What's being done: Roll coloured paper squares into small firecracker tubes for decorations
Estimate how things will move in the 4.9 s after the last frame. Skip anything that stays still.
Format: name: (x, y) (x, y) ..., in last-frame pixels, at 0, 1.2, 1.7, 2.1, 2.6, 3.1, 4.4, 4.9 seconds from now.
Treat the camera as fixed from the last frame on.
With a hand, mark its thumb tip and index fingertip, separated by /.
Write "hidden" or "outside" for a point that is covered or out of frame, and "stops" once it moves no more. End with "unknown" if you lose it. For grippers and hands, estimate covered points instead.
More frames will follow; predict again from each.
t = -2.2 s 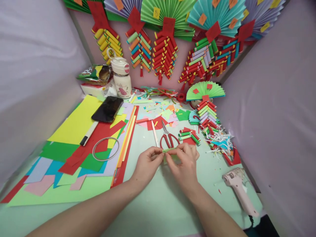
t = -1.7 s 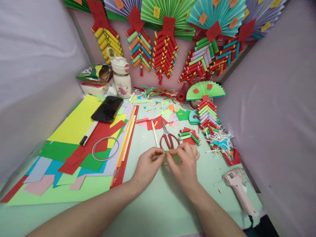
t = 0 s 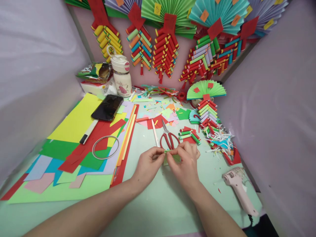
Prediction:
light green paper square: (166, 158) (167, 155) (168, 156) (169, 157) (170, 158) (170, 158) (169, 156) (167, 166)
left hand: (166, 155)/(167, 154) (161, 149)/(162, 150) (162, 149)/(162, 151) (163, 149)/(163, 151) (163, 149)/(163, 151) (165, 149)/(164, 149) (159, 146)/(160, 140) (168, 155)/(167, 153)
right hand: (170, 152)/(171, 155) (175, 151)/(174, 152) (179, 148)/(180, 152) (178, 148)/(180, 151) (179, 148)/(182, 146) (175, 148)/(179, 145) (176, 149)/(175, 150) (171, 156)/(168, 155)

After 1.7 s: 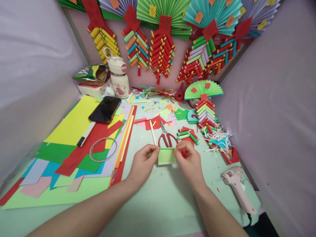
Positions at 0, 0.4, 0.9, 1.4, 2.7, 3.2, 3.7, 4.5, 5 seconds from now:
light green paper square: (166, 157) (167, 157) (168, 158) (168, 159) (167, 157) (165, 167) (161, 161) (156, 155) (153, 152)
red-handled scissors: (165, 134) (165, 134) (165, 134) (165, 134) (165, 134) (165, 134) (165, 134) (172, 142) (171, 154)
left hand: (160, 149)/(160, 152) (160, 150)/(161, 152) (161, 149)/(161, 152) (162, 150)/(162, 150) (156, 147)/(158, 141) (166, 156)/(165, 154) (164, 155)/(162, 152) (157, 145)/(157, 147) (154, 141)/(154, 143)
right hand: (177, 149)/(178, 152) (176, 148)/(178, 152) (177, 148)/(180, 147) (172, 149)/(177, 145) (174, 150)/(173, 150) (169, 156)/(166, 156) (169, 156)/(168, 154) (173, 149)/(174, 146) (168, 170)/(171, 152)

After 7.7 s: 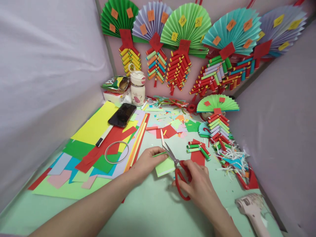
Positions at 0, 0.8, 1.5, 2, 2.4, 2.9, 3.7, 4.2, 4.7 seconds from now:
light green paper square: (164, 165) (164, 165) (160, 153) (162, 156) (167, 156) (177, 169) (177, 176) (176, 177) (174, 171)
left hand: (168, 156)/(169, 155) (169, 155)/(167, 157) (161, 144)/(160, 147) (163, 146)/(162, 148) (166, 150)/(163, 149) (175, 162)/(174, 161) (175, 169)/(177, 170) (174, 166)/(175, 172) (168, 158)/(169, 164)
right hand: (176, 179)/(181, 170) (177, 175)/(182, 169) (176, 182)/(181, 177) (171, 184)/(181, 179) (175, 170)/(181, 168) (185, 164)/(186, 166) (182, 170)/(181, 171) (184, 172)/(180, 172) (191, 167)/(185, 158)

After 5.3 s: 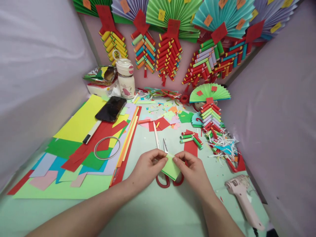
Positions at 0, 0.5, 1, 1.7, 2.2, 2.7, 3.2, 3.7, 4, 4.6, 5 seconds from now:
light green paper square: (171, 167) (169, 167) (169, 167) (169, 169) (171, 165) (168, 168) (167, 158) (170, 165) (171, 167) stops
left hand: (167, 158)/(168, 158) (167, 158)/(168, 160) (167, 162)/(172, 164) (169, 164)/(174, 167) (167, 159)/(169, 161) (167, 164)/(172, 166) (162, 152)/(163, 155) (166, 157)/(166, 160) (167, 159)/(166, 162) stops
right hand: (175, 157)/(175, 162) (174, 158)/(174, 158) (175, 162)/(171, 160) (176, 163)/(172, 162) (189, 157)/(187, 161) (175, 162)/(173, 164) (228, 149)/(226, 149) (227, 140)/(229, 131) (181, 128)/(177, 122) (186, 121)/(181, 116) (192, 127)/(186, 128)

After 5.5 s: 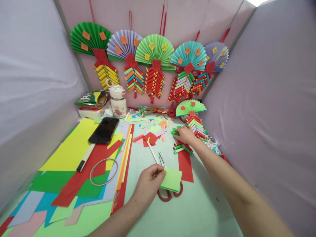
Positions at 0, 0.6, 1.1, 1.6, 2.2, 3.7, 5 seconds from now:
light green paper square: (171, 180) (171, 180) (171, 180) (170, 172) (163, 167) (168, 171) (169, 174)
thin dark green paper strip: hidden hidden hidden (177, 133) (175, 157) (168, 165) (168, 167)
left hand: (166, 171)/(166, 175) (166, 171)/(167, 175) (166, 171)/(167, 175) (162, 165)/(163, 167) (157, 161)/(160, 159) (166, 170)/(167, 168) (165, 169)/(168, 171)
right hand: (175, 136)/(178, 134) (174, 135)/(172, 131) (173, 131)/(173, 132) (181, 130)/(178, 132) (183, 152)/(179, 153) (169, 167)/(168, 170) (169, 166)/(173, 171)

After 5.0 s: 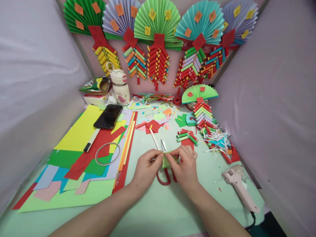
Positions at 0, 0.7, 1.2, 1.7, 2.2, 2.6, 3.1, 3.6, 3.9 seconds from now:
light green paper square: (167, 161) (167, 158) (168, 159) (167, 161) (165, 163) (162, 160) (163, 160) (166, 161) (161, 158)
thin dark green paper strip: (166, 153) (167, 150) (167, 150) (166, 153) (163, 155) (161, 152) (161, 154) (158, 152) (157, 150)
left hand: (163, 156)/(166, 158) (160, 151)/(161, 155) (159, 150)/(161, 154) (163, 152)/(160, 143) (167, 154)/(164, 156) (164, 151)/(161, 154) (163, 154)/(162, 156) (165, 159)/(165, 162) (161, 150)/(159, 152)
right hand: (167, 153)/(171, 158) (176, 149)/(177, 152) (177, 148)/(181, 150) (172, 152)/(177, 151) (171, 153)/(174, 149) (177, 148)/(176, 147) (173, 154)/(172, 155) (175, 155)/(175, 157) (221, 138)/(219, 141)

